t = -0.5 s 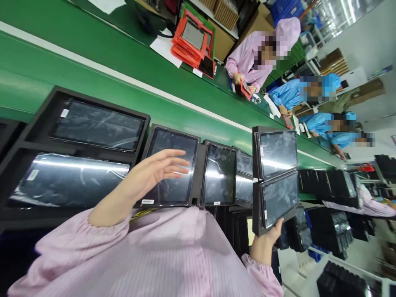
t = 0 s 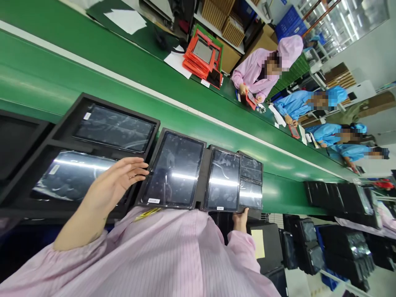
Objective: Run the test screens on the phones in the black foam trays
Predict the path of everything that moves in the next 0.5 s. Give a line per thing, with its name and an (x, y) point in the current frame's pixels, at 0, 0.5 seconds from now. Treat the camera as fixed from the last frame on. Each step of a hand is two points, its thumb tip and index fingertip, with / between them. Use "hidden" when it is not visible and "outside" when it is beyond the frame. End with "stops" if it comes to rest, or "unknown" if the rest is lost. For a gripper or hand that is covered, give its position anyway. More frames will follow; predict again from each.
left hand: (133, 166)/(137, 159) (157, 173)/(158, 161)

